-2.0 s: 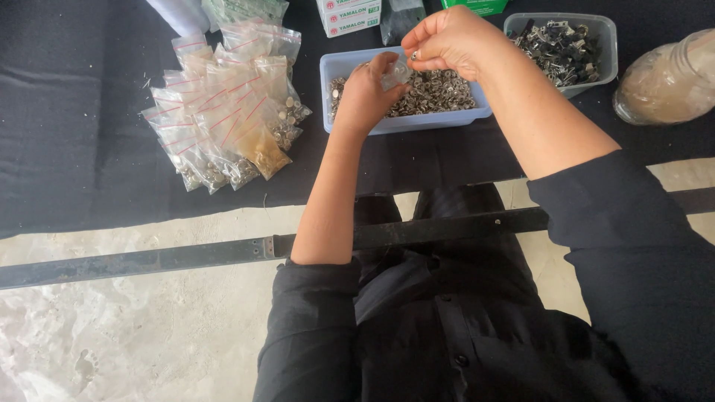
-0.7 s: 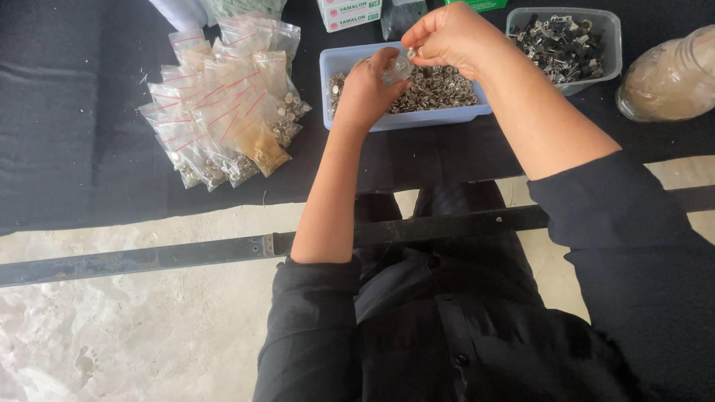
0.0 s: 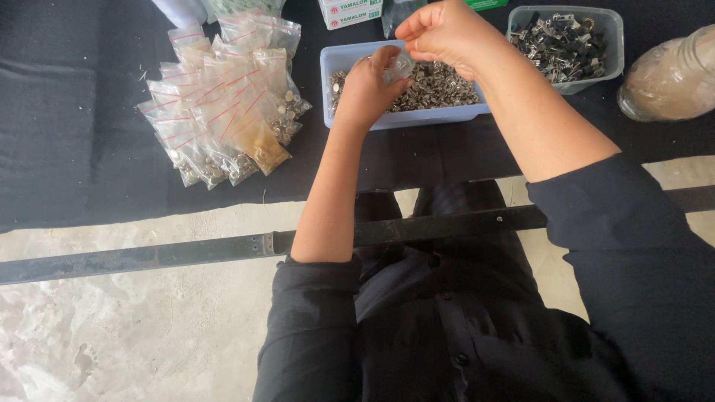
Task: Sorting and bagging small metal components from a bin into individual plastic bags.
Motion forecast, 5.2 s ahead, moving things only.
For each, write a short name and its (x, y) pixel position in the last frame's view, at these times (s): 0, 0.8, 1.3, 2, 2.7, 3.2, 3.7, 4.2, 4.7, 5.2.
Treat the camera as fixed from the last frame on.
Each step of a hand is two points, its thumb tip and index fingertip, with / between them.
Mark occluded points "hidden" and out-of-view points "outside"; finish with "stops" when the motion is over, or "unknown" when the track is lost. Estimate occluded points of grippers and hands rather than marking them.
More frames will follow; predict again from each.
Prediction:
small clear zip bag: (399, 67) (381, 54) (388, 59) (393, 66) (392, 66) (393, 66) (373, 51) (417, 149) (448, 196) (449, 211)
handful of silver metal snaps: hidden hidden (442, 80) (416, 51) (404, 48) (401, 47) (441, 64) hidden hidden hidden
left hand: (408, 83)/(397, 52) (394, 61)/(383, 44) (399, 70)/(385, 49) (407, 81)/(393, 52) (406, 81)/(393, 52) (406, 80)/(392, 51) (374, 50)/(368, 30) (386, 117)/(408, 98) (471, 224)/(467, 191) (468, 233)/(472, 215)
right hand: (406, 47)/(398, 34) (427, 104)/(411, 95) (437, 80)/(432, 71) (418, 50)/(413, 42) (406, 47)/(401, 38) (403, 45)/(396, 39) (451, 76)/(442, 68) (461, 121)/(454, 110) (455, 170)/(465, 169) (448, 190)/(461, 189)

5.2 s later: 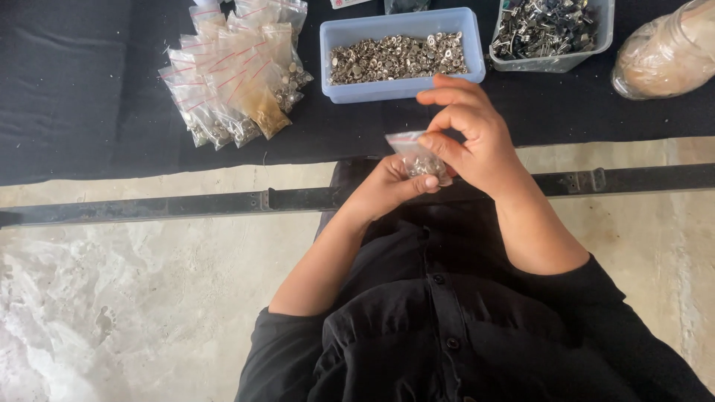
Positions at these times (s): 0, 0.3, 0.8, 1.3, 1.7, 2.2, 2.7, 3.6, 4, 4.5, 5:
small clear zip bag: (418, 155) (423, 145) (406, 157) (317, 126) (294, 85) (282, 105) stops
small clear zip bag: hidden hidden hidden hidden hidden hidden hidden outside (496, 90) (431, 159) (429, 178)
left hand: (439, 182)/(446, 167) (450, 169)/(446, 164) (416, 168)/(412, 166) (330, 132)/(324, 125) (295, 93)/(288, 94) (273, 100)/(261, 88) (366, 164)/(341, 121) (377, 166)/(363, 132) (431, 172)/(425, 125) (417, 161)/(433, 139) (428, 187)/(429, 172)
right hand: (419, 136)/(431, 136) (431, 117)/(443, 123) (412, 132)/(424, 135) (419, 143)/(421, 137) (418, 149)/(416, 148) (418, 148)/(416, 148) (447, 136)/(452, 138) outside (555, 99)/(545, 98) (457, 157)/(449, 152) (440, 191)/(433, 176)

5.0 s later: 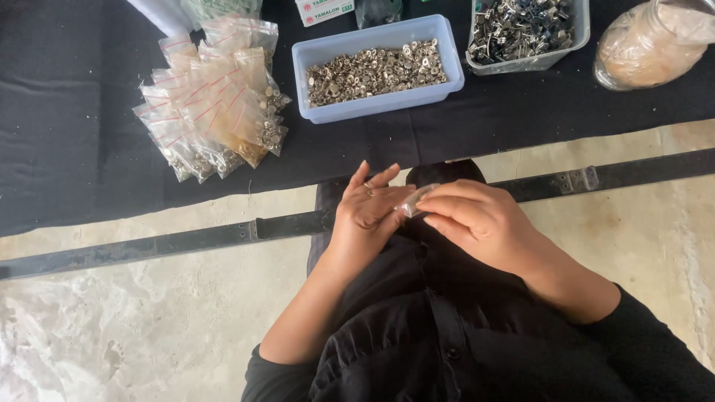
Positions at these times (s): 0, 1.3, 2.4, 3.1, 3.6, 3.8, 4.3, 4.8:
small clear zip bag: (413, 202) (360, 209) (338, 187) (348, 52) (352, 62) stops
handful of silver metal snaps: hidden hidden hidden (398, 66) (401, 57) (399, 50) (381, 31) (371, 33)
left hand: (414, 209)/(414, 194) (364, 212)/(380, 185) (324, 178)/(346, 155) (359, 59)/(343, 33) (361, 69)/(348, 42) (364, 72)/(351, 43) (366, 70)/(354, 48) (365, 71)/(355, 50)
right hand: (425, 216)/(417, 203) (377, 142)/(376, 144) (386, 73)/(385, 81) (399, 75)/(387, 75) (396, 51)/(391, 44) (398, 52)/(390, 42) (379, 36)/(371, 27) (371, 41)/(361, 32)

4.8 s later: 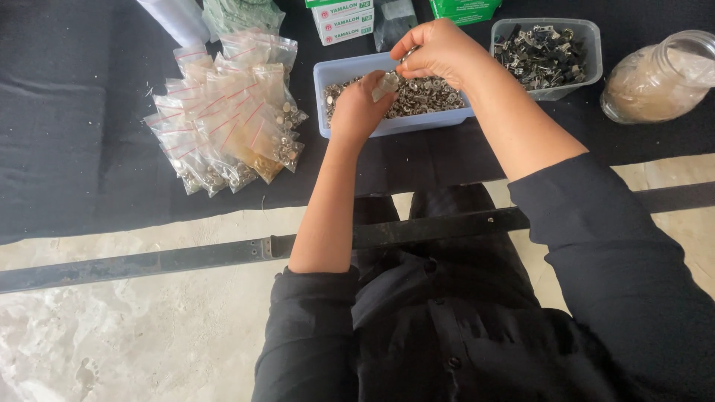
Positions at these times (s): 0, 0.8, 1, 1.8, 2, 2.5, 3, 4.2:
handful of silver metal snaps: (404, 59) (404, 63) (401, 66) (403, 67) (402, 67) (402, 69) (395, 74) (394, 72)

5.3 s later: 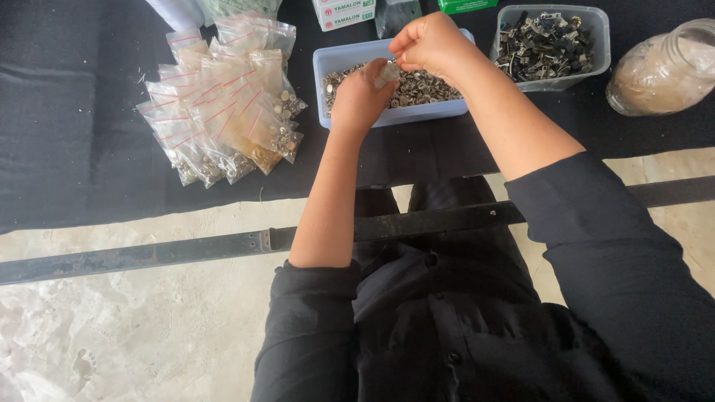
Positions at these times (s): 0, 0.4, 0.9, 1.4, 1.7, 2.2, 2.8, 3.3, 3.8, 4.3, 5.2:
handful of silver metal snaps: hidden hidden hidden (424, 74) (425, 62) (412, 53) (430, 44) (405, 54) (399, 58) stops
right hand: (399, 58)/(390, 49) (396, 57)/(384, 47) (423, 101)/(415, 90) (425, 78)/(418, 68) (425, 60)/(422, 51) (414, 51)/(407, 48) (432, 38)/(426, 31) (407, 53)/(399, 47) (403, 56)/(395, 52) (403, 54)/(397, 52) (399, 57)/(392, 50)

